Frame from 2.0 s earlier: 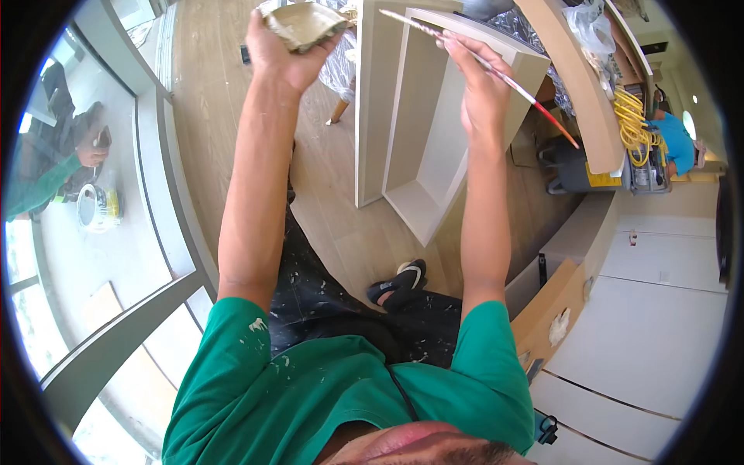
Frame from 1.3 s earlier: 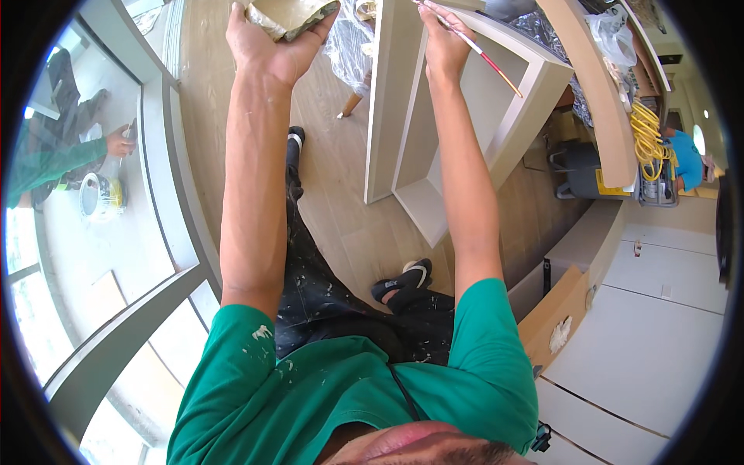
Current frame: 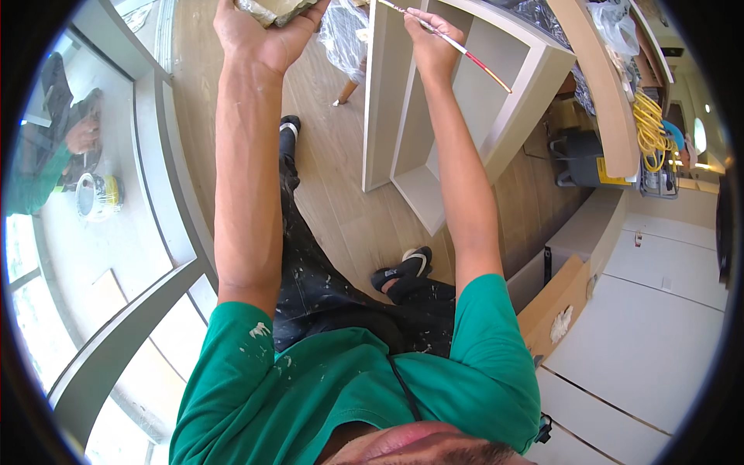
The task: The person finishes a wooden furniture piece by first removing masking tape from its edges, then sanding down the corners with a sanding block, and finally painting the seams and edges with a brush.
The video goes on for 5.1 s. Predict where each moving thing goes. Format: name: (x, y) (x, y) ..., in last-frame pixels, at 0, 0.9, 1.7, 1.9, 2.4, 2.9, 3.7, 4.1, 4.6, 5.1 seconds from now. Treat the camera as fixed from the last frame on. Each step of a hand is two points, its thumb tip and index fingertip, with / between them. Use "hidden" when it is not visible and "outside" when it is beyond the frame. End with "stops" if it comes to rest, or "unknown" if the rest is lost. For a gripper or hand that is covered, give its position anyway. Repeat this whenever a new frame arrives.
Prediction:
small square paint tray: (274, 8) (275, 8) (272, 10) (271, 10) outside (450, 76) (519, 349) (520, 358) stops
thin paintbrush with red and white handle: (451, 42) (473, 10) (443, 50) (437, 63) (447, 110) (555, 353) (514, 394) (516, 389) hidden hidden
left hand: outside outside outside outside outside (425, 22)/(453, 37) (528, 327)/(525, 337) (536, 345)/(538, 337) (544, 304)/(552, 294) (520, 245)/(529, 231)
right hand: (408, 16)/(409, 12) outside (401, 29)/(403, 23) (398, 43)/(401, 34) (404, 89)/(405, 82) (526, 328)/(540, 304) (492, 387)/(500, 388) (496, 376)/(505, 375) (491, 373)/(501, 369) (506, 369)/(510, 364)

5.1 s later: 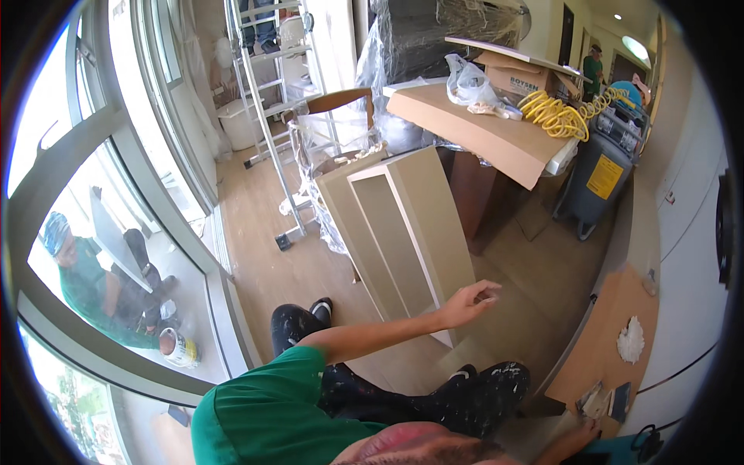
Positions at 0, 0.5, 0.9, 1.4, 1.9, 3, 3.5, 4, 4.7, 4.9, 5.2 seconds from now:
left hand: (493, 301)/(498, 287) (436, 287)/(441, 274) (348, 195)/(354, 189) (301, 192)/(311, 191) (350, 160)/(353, 152) (378, 157)/(378, 155) (380, 157)/(380, 154) (374, 159)/(376, 159) (375, 154)/(376, 151) (372, 149)/(377, 145) (376, 159)/(375, 158)
right hand: (586, 424)/(590, 417) (586, 419)/(589, 417) (545, 330)/(554, 321) (402, 135)/(406, 132) (409, 252)/(425, 221) (412, 263)/(419, 240) stops

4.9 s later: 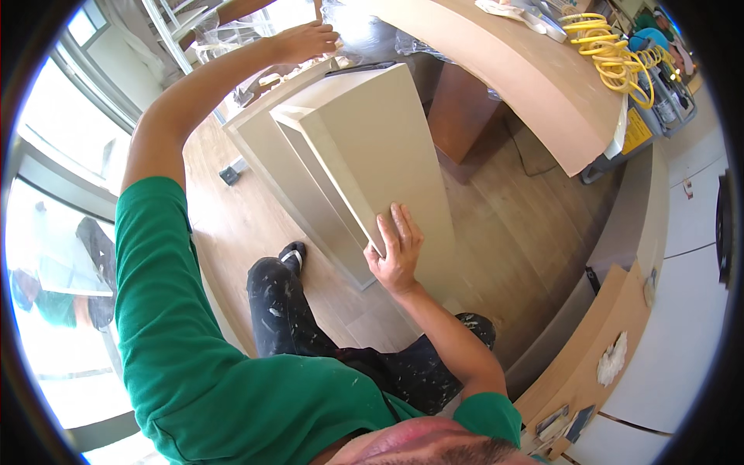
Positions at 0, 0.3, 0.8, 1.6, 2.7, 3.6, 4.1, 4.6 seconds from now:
long strip of masking tape: hidden hidden hidden (206, 132) (255, 187) (293, 171) (292, 167) (278, 177)
left hand: (320, 56)/(328, 50) (328, 70)/(325, 68) (327, 65)/(328, 58) (191, 136)/(189, 134) (283, 223)/(281, 222) (310, 206)/(308, 202) (308, 207)/(306, 204) (260, 196)/(261, 199)
right hand: (376, 242)/(379, 216) (374, 243)/(379, 217) (374, 244)/(379, 217) (382, 233)/(387, 209) (326, 216)/(329, 193) (240, 132)/(249, 119) (246, 122)/(252, 119) (260, 140)/(267, 134)

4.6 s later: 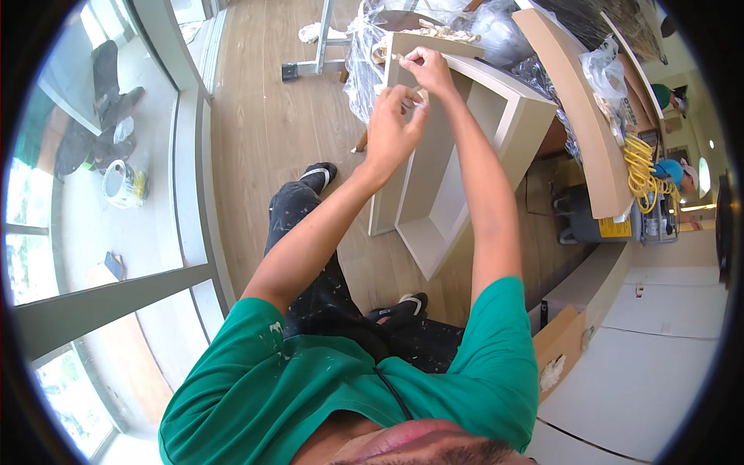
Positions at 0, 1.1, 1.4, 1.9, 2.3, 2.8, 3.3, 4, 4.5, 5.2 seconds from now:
long strip of masking tape: (416, 100) (404, 169) (426, 200) (452, 280) (450, 268) (468, 339) (507, 390) (462, 340) (433, 287) (429, 287)
left hand: (424, 106)/(417, 108) (378, 92)/(385, 73) (379, 102)/(389, 82) (381, 109)/(374, 72) (386, 114)/(373, 114) (387, 112)/(373, 111) (378, 103)/(362, 101) (484, 67)/(488, 62) (497, 82)/(500, 90) (500, 93)/(496, 89)
right hand: (401, 61)/(406, 61) (430, 166)/(429, 170) (435, 206)/(433, 209) (465, 293)/(463, 294) (465, 283)/(465, 284) (495, 370)/(495, 370) (550, 443)/(551, 427) (520, 306)/(522, 294) (446, 233)/(473, 220) (442, 237)/(485, 218)

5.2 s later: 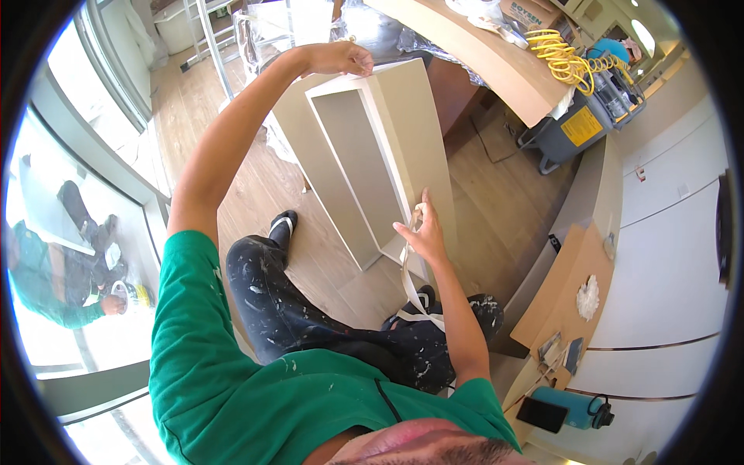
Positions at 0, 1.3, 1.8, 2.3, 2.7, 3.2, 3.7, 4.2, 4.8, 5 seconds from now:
long strip of masking tape: (408, 277) (407, 273) (406, 275) (405, 276) (407, 275) (411, 278) (407, 278) (425, 270) (423, 231) (449, 237)
short strip of masking tape: hidden hidden hidden (346, 75) (345, 76) (316, 66) (254, 58) (342, 132) (445, 195) (479, 218)
left hand: (367, 76)/(364, 75) (359, 70)/(365, 71) (364, 72)/(364, 72) (358, 69)/(364, 70) (352, 67)/(355, 67) (278, 46)/(279, 49) (226, 34)/(213, 39) (306, 99)/(329, 102) (406, 263)/(408, 232) (441, 318)/(449, 304)
right hand: (397, 226)/(430, 190) (393, 225)/(426, 190) (394, 225)/(426, 190) (392, 224)/(425, 189) (395, 223)/(427, 190) (392, 225)/(422, 189) (393, 226)/(425, 190) (421, 206)/(434, 197) (457, 210)/(460, 196) (501, 246)/(514, 214)

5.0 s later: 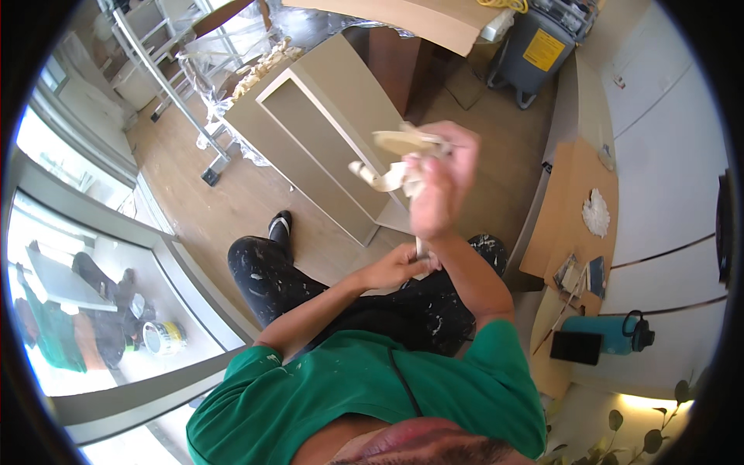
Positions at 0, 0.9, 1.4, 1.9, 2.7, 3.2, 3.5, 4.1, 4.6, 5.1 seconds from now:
long strip of masking tape: (401, 177) (319, 199) (322, 221) (342, 225) (238, 50) hidden hidden hidden hidden hidden
short strip of masking tape: (401, 141) (303, 196) (309, 212) (342, 225) (238, 50) hidden hidden hidden hidden hidden
left hand: (430, 262)/(440, 248) (289, 182)/(281, 181) (290, 214)/(300, 204) (311, 230)/(338, 217) (244, 48)/(237, 47) (247, 48)/(249, 43) (241, 47)/(242, 40) (272, 96)/(301, 80) (284, 98)/(309, 78) (284, 98)/(304, 79)
right hand: (432, 159)/(440, 127) (421, 230)/(435, 200) (343, 218)/(335, 208) (341, 214)/(347, 182) (474, 233)/(477, 227) (463, 230)/(463, 225) (452, 206)/(458, 195) (314, 68)/(317, 62) stops

